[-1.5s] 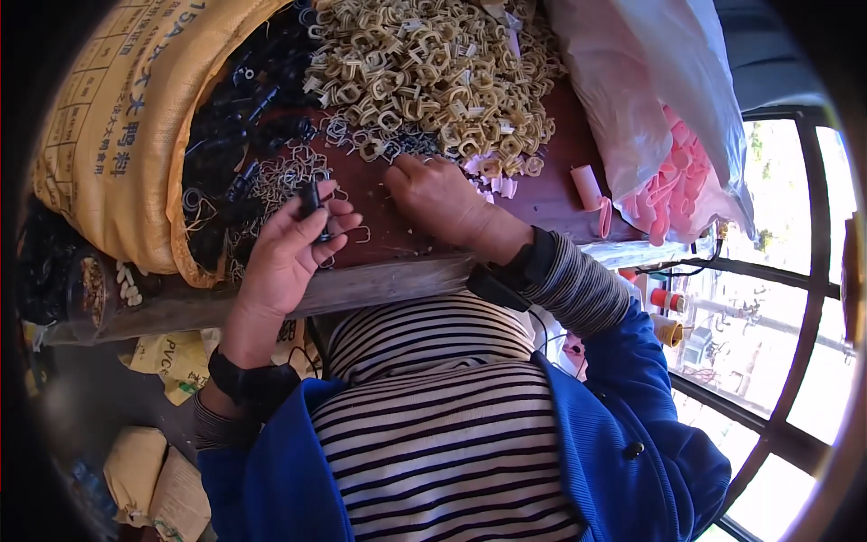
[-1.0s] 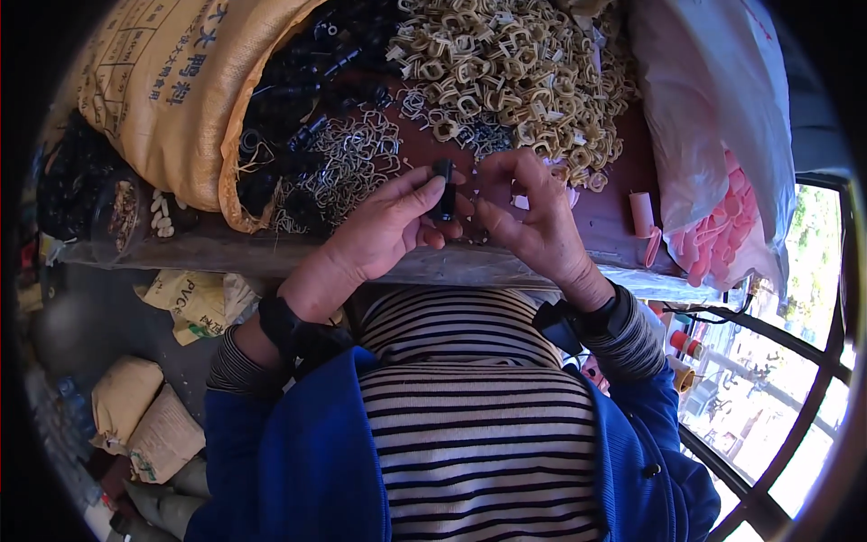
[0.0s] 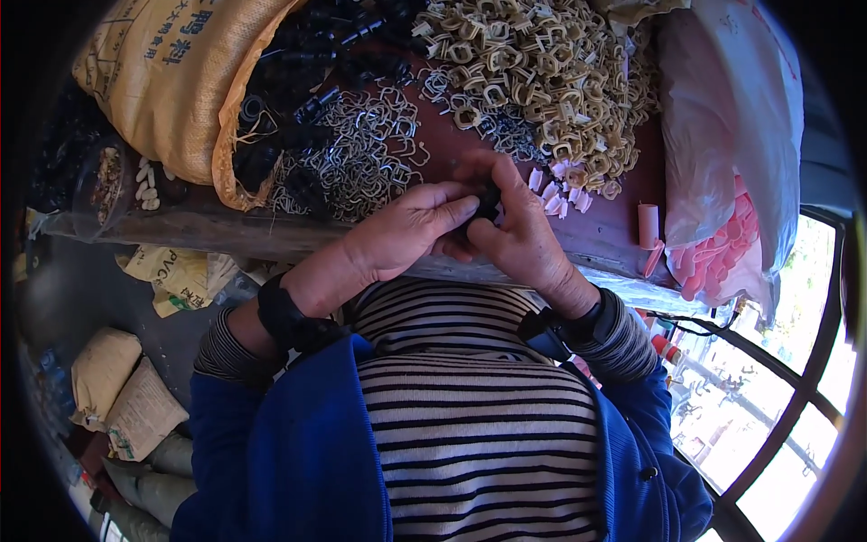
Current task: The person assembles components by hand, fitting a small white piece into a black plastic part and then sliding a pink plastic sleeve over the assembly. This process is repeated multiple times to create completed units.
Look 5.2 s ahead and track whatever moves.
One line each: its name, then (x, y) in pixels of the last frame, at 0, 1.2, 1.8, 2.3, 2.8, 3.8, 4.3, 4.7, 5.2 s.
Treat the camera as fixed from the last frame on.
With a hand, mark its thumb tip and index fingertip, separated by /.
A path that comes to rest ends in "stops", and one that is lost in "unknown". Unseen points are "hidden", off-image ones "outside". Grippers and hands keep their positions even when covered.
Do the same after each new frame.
black plastic cylindrical part: (484, 202) (385, 158) (417, 153) (451, 168) (494, 175) (475, 168) (435, 145) (462, 173) (480, 243)
beige plastic ring clip: hidden hidden hidden hidden hidden hidden hidden (503, 178) (491, 238)
left hand: (469, 196)/(488, 196) (361, 166)/(383, 162) (400, 164)/(419, 151) (422, 165)/(453, 161) (473, 180)/(494, 174) (456, 176)/(478, 167) (415, 154)/(437, 146) (434, 167)/(455, 168) (467, 214)/(480, 233)
right hand: (477, 220)/(468, 155) (429, 160)/(431, 143) (443, 150)/(442, 165) (481, 176)/(476, 176) (510, 191)/(518, 189) (508, 172)/(517, 164) (479, 123)/(473, 106) (504, 197)/(500, 145) (500, 263)/(491, 211)

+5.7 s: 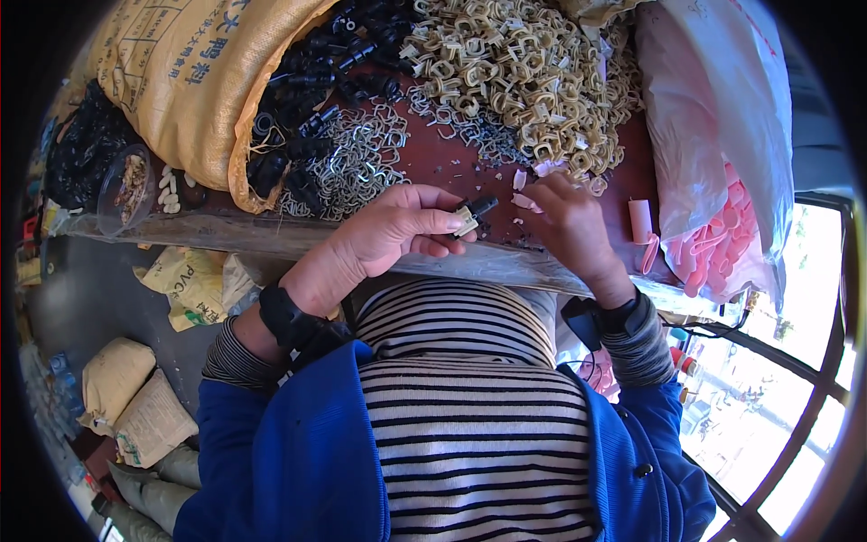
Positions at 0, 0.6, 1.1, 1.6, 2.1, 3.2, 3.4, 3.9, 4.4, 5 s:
black plastic cylindrical part: (474, 213) (463, 181) (489, 191) (486, 197) (498, 201) (505, 185) (513, 194) (501, 233) (498, 225) hidden
beige plastic ring clip: (463, 222) (462, 193) (480, 205) (488, 203) (500, 204) (491, 190) (495, 196) (497, 236) (505, 226) hidden
small pale pink button piece: (524, 202) (504, 210) (485, 218) (490, 213) hidden (497, 197) (503, 204) (498, 244) (508, 236) hidden
pink plastic sleeve with strap: (641, 221) (641, 221) (641, 221) (641, 221) (641, 221) (635, 217) (610, 217) (548, 242) (542, 245) (524, 244)
left hand: (458, 218)/(469, 217) (453, 196)/(457, 181) (473, 199)/(480, 192) (484, 206)/(492, 201) (502, 211)/(508, 210) (496, 196)/(502, 183) (499, 201)/(507, 189) (504, 244)/(501, 225) (512, 237)/(503, 228) (511, 204)/(512, 211)
right hand: (523, 215)/(527, 194) (516, 196)/(520, 187) (499, 226)/(498, 211) (502, 206)/(506, 191) (510, 208)/(514, 196) (636, 210)/(644, 189) (622, 199)/(613, 179) (555, 188)/(516, 209) (548, 179)/(504, 210) (563, 228)/(501, 188)

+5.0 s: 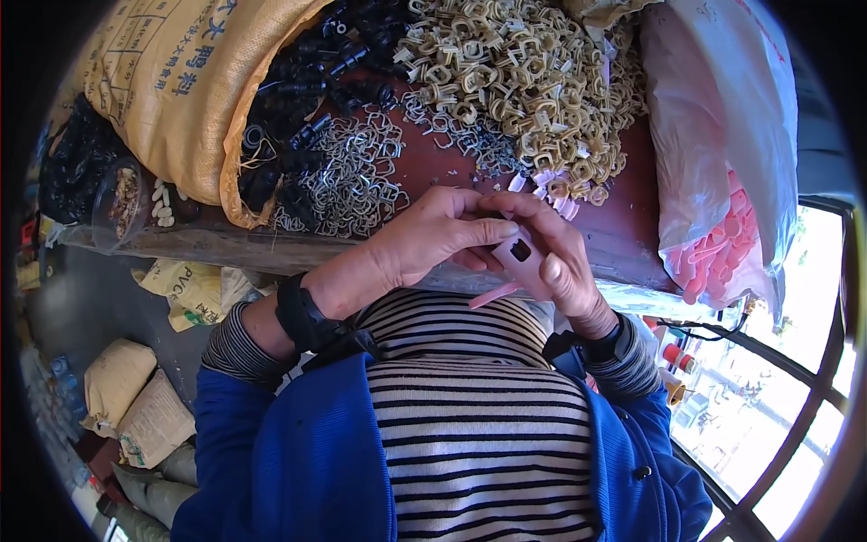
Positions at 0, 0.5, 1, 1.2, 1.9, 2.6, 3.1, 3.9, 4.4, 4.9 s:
black plastic cylindrical part: hidden hidden hidden hidden hidden (355, 121) (417, 170) (456, 188) (492, 195) (486, 203)
left hand: (510, 223)/(511, 226) (519, 237)/(524, 225) (518, 249)/(521, 231) (512, 241)/(514, 231) (451, 178)/(443, 148) (357, 124)/(359, 101) (397, 153)/(420, 150) (445, 164)/(454, 176) (480, 174)/(495, 186) (507, 217)/(501, 209)
right hand: (563, 255)/(500, 204) (518, 303)/(507, 197) (496, 287)/(502, 206) (502, 267)/(508, 202) (616, 354)/(617, 334) (558, 204)/(559, 199) (574, 193)/(577, 191) (558, 204)/(560, 198) (540, 216)/(535, 218) (524, 222)/(514, 214)

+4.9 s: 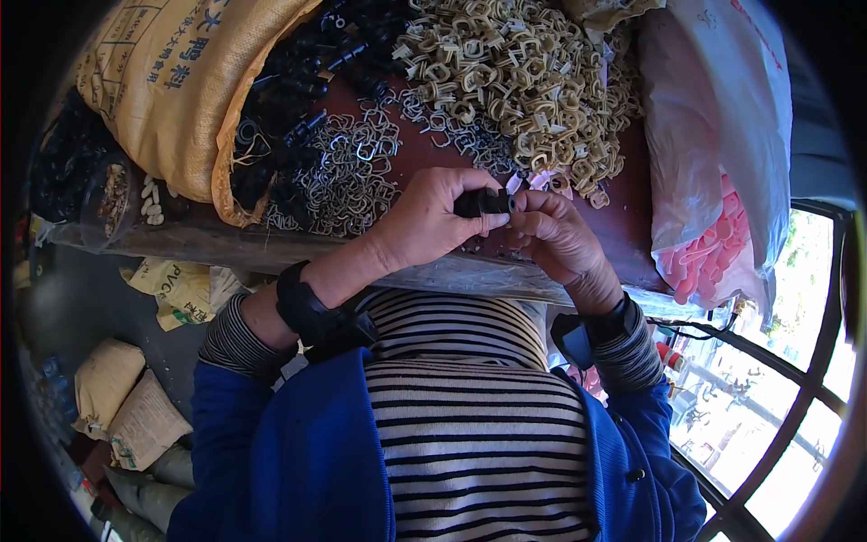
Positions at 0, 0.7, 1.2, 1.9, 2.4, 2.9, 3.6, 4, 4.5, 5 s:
black plastic cylindrical part: (484, 203) (469, 183) (487, 181) (465, 166) (474, 182) (500, 203) (446, 175) (419, 157) (460, 164) (466, 163)
left hand: (505, 217)/(499, 210) (500, 193)/(494, 196) (471, 178)/(495, 178) (443, 165)/(461, 163) (454, 179)/(470, 177) (475, 206)/(492, 199) (425, 177)/(445, 178) (400, 161)/(414, 164) (431, 167)/(455, 166) (441, 172)/(462, 166)
right hand: (521, 222)/(511, 214) (506, 212)/(510, 205) (510, 204)/(516, 173) (510, 211)/(511, 201) (518, 210)/(517, 193) (502, 216)/(512, 146) (478, 158)/(469, 137) (478, 140)/(470, 125) (480, 177)/(470, 152) (488, 192)/(496, 185)

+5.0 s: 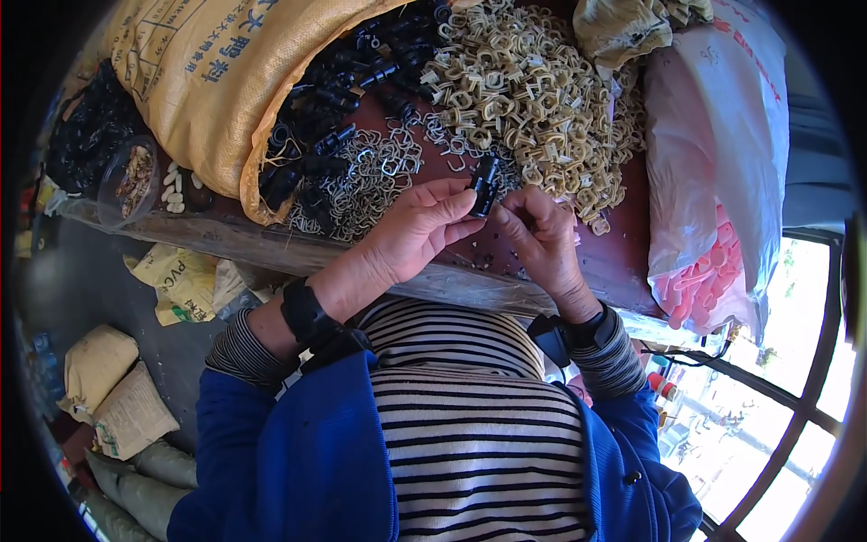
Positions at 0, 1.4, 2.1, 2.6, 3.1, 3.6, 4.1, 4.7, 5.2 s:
black plastic cylindrical part: (484, 186) (493, 229) (508, 221) (523, 219) (516, 218) (512, 216) (508, 229) (501, 259) (506, 221)
beige plastic ring clip: hidden hidden (599, 230) (546, 232) (534, 234) (521, 238) (536, 229) (508, 254) (498, 232)
left hand: (461, 192)/(480, 188) (482, 229)/(494, 230) (493, 226)/(503, 224) (507, 225)/(517, 222) (496, 224)/(510, 217) (490, 217)/(506, 211) (491, 216)/(504, 225) (496, 230)/(500, 259) (499, 232)/(500, 227)
right hand: (501, 213)/(509, 208) (505, 248)/(510, 240) (597, 234)/(606, 221) (551, 231)/(551, 221) (532, 234)/(523, 219) (534, 237)/(524, 219) (535, 246)/(539, 215) (511, 274)/(506, 235) (549, 248)/(552, 228)

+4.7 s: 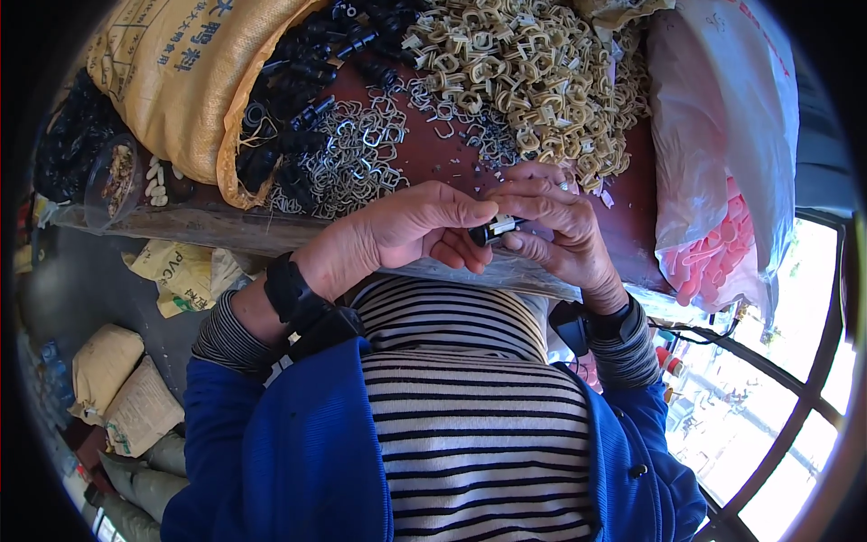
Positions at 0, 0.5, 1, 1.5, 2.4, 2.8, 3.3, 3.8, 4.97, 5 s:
black plastic cylindrical part: (493, 230) (499, 189) (493, 170) (493, 168) (510, 198) (518, 213) (528, 213) (530, 228) (502, 213) (502, 213)
beige plastic ring clip: (501, 225) (490, 202) (488, 181) (490, 182) (501, 198) (506, 206) (522, 207) (515, 221) hidden hidden
small pale pink button piece: hidden (536, 209) (502, 210) (521, 190) (512, 206) (508, 215) (525, 216) (520, 232) hidden hidden
pink plastic sleeve with strap: hidden hidden hidden hidden hidden hidden hidden (609, 231) (547, 231) (547, 231)
left hand: (486, 199)/(493, 231) (491, 202)/(493, 196) (485, 184)/(488, 180) (484, 186)/(489, 173) (496, 205)/(510, 216) (506, 207)/(509, 222) (523, 206)/(523, 218) (523, 227)/(525, 216) (512, 217)/(515, 209) (513, 215)/(516, 208)
right hand: (505, 247)/(497, 204) (549, 217)/(550, 196) (522, 218)/(523, 205) (520, 200)/(516, 194) (507, 228)/(518, 196) (584, 233)/(599, 215) (684, 284)/(701, 283) (640, 229)/(615, 214) (582, 213)/(538, 214) (583, 211)/(539, 214)

